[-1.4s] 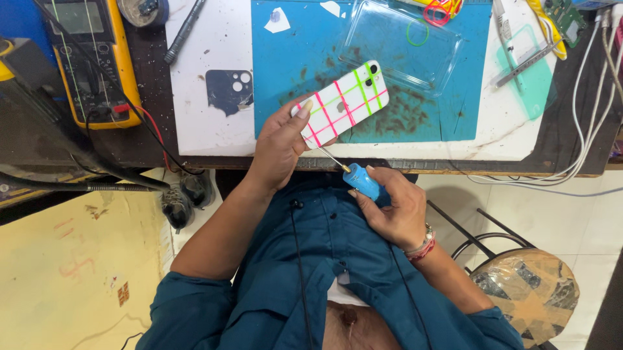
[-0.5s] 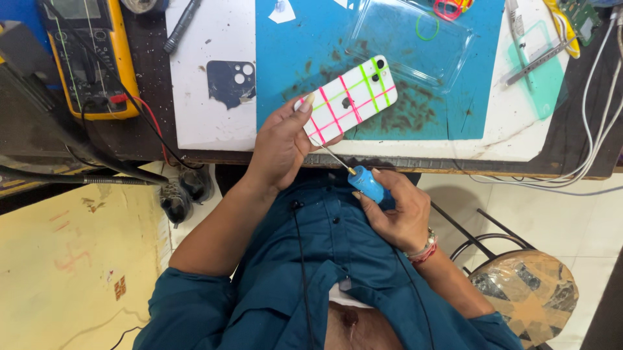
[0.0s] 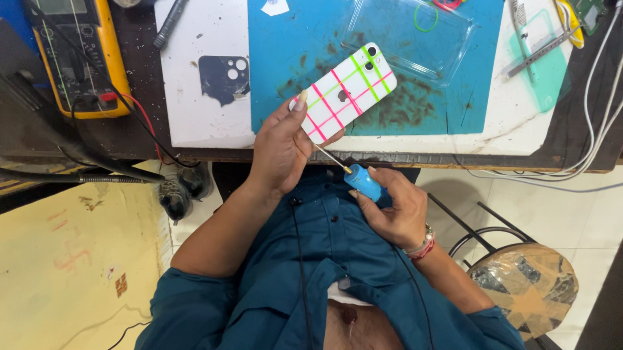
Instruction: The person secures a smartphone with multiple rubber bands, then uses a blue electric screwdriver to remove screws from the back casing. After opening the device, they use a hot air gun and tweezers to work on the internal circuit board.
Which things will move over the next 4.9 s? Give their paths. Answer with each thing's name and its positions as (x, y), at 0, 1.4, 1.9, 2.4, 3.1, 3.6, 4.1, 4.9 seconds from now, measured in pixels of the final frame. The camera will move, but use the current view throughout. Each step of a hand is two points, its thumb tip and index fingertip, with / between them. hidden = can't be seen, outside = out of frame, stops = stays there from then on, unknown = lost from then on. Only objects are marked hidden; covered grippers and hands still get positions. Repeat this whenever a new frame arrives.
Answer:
white smartphone wrapped in rubber bands: (344, 94) (345, 99) (344, 100) (343, 99) (343, 100) (342, 102) (343, 103) (341, 114)
blue electric screwdriver: (371, 189) (395, 187) (394, 187) (390, 188) (391, 189) (405, 187) (406, 186) (421, 183)
left hand: (297, 98)/(323, 91) (299, 102)/(321, 94) (299, 103)/(322, 94) (298, 102)/(321, 94) (298, 102)/(321, 94) (296, 104)/(313, 88) (299, 105)/(313, 87) (300, 116)/(313, 97)
right hand: (356, 194)/(373, 174) (379, 185)/(401, 168) (377, 187)/(400, 170) (375, 189)/(396, 170) (376, 189)/(397, 172) (389, 187)/(415, 171) (390, 185)/(415, 170) (403, 181)/(432, 167)

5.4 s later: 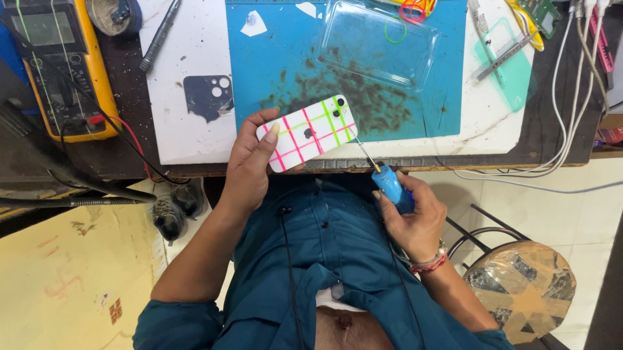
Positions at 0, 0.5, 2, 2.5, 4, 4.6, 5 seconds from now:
white smartphone wrapped in rubber bands: (308, 133) (313, 115) (268, 94) (267, 93) (275, 103) (289, 109) (291, 109)
blue electric screwdriver: (393, 191) (391, 190) (369, 199) (370, 200) (377, 189) (384, 194) (385, 197)
left hand: (271, 131)/(279, 113) (313, 153)/(283, 76) (203, 101)/(257, 41) (205, 109)/(252, 39) (200, 98)/(272, 44) (198, 86)/(308, 58) (199, 80)/(315, 61)
right hand: (379, 192)/(400, 175) (378, 194)/(395, 177) (354, 205)/(371, 180) (353, 206)/(371, 181) (361, 192)/(384, 172) (367, 195)/(389, 177) (369, 198)/(389, 181)

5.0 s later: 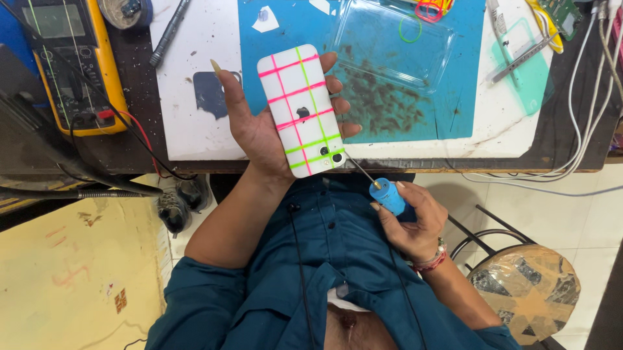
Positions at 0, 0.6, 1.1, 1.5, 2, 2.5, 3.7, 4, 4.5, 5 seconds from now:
white smartphone wrapped in rubber bands: (302, 111) (301, 111) (306, 113) (306, 114) (304, 114) (312, 125) (343, 152) (344, 152) (337, 163) (338, 165)
blue electric screwdriver: (393, 201) (395, 202) (394, 202) (393, 203) (393, 206) (395, 198) (407, 176) (399, 180) (413, 179) (412, 179)
left hand: (210, 78)/(329, 62) (210, 78)/(329, 62) (219, 74)/(338, 66) (220, 75)/(339, 68) (218, 76)/(335, 67) (255, 73)/(353, 83) (309, 112)/(370, 109) (308, 116)/(369, 107) (317, 112)/(372, 130) (322, 113)/(376, 136)
right hand: (376, 202)/(398, 185) (379, 203)/(401, 186) (378, 203)/(399, 188) (378, 204)/(398, 188) (378, 205)/(397, 191) (384, 199)/(401, 183) (391, 177)/(421, 161) (382, 181)/(410, 162) (400, 180)/(421, 164) (401, 181)/(420, 164)

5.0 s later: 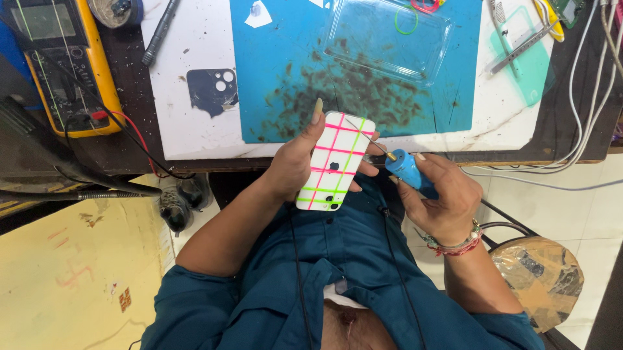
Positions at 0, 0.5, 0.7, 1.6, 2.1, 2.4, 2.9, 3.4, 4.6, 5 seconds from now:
white smartphone wrapped in rubber bands: (335, 161) (337, 161) (336, 160) (339, 159) (339, 159) (345, 146) (327, 124) (317, 112) (309, 107) (306, 112)
blue electric screwdriver: (411, 174) (408, 174) (407, 174) (400, 172) (397, 173) (396, 181) (403, 194) (389, 207) (382, 212) (380, 210)
left hand: (316, 108)/(374, 131) (318, 109)/(374, 130) (318, 108)/(373, 128) (319, 107)/(374, 124) (319, 108)/(372, 121) (321, 129)/(352, 96) (347, 172)/(309, 108) (343, 152)/(296, 127) (342, 143)/(294, 135) (344, 144)/(288, 136)
right hand: (400, 176)/(419, 159) (395, 176)/(417, 159) (395, 175)/(416, 159) (390, 175)/(410, 157) (389, 176)/(407, 159) (382, 188)/(407, 164) (385, 211)/(402, 180) (373, 218)/(390, 194) (365, 222)/(381, 197) (363, 220)/(380, 193)

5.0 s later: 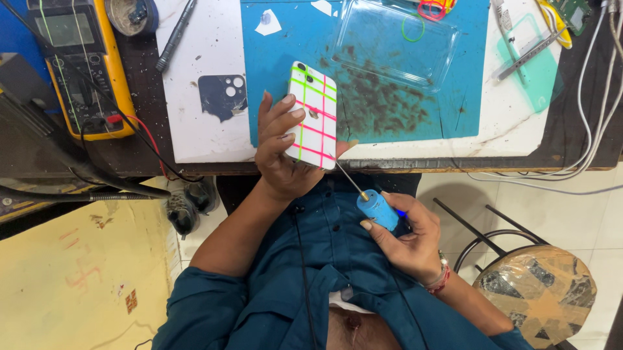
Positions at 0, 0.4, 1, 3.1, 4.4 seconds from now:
white smartphone wrapped in rubber bands: (312, 116) (310, 113) (291, 103) hidden hidden
blue electric screwdriver: (384, 214) (382, 217) (464, 131) (494, 59) (494, 59)
left hand: (349, 148)/(295, 139) (347, 145)/(294, 139) (290, 99)/(233, 62) (355, 135)/(358, 121) (337, 124)/(332, 88)
right hand: (367, 223)/(384, 197) (365, 227)/(381, 200) (443, 143)/(475, 126) (537, 9)/(545, 17) (379, 81)/(368, 78)

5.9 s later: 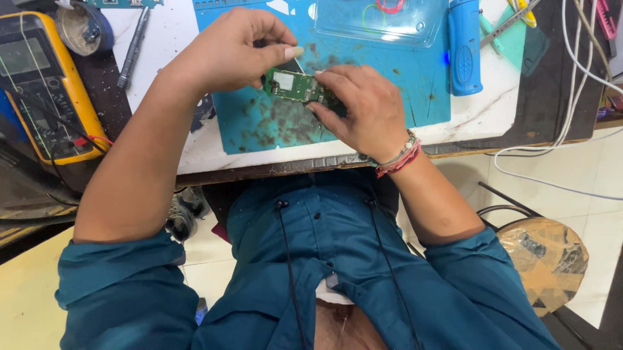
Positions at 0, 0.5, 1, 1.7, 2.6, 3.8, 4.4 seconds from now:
green circuit board: (297, 87) (299, 55) (285, 81) stops
black and yellow hot air gun: hidden hidden hidden outside (313, 134) (167, 159) (178, 183)
metal tweezers: (509, 23) (509, 23) (509, 23) (509, 23) (509, 23) (522, 23) (533, 48)
left hand: (294, 54)/(291, 47) (295, 32)/(289, 12) (304, 38)/(285, 6) (46, 180)/(36, 185) (278, 243)/(263, 232) (142, 151)/(141, 150) (158, 178)/(166, 185)
right hand: (313, 107)/(320, 75) (304, 90)/(319, 70) (331, 98)/(332, 85) (343, 117)/(353, 103) (297, 165)/(277, 150) (517, 71)/(505, 60) (536, 85)/(537, 77)

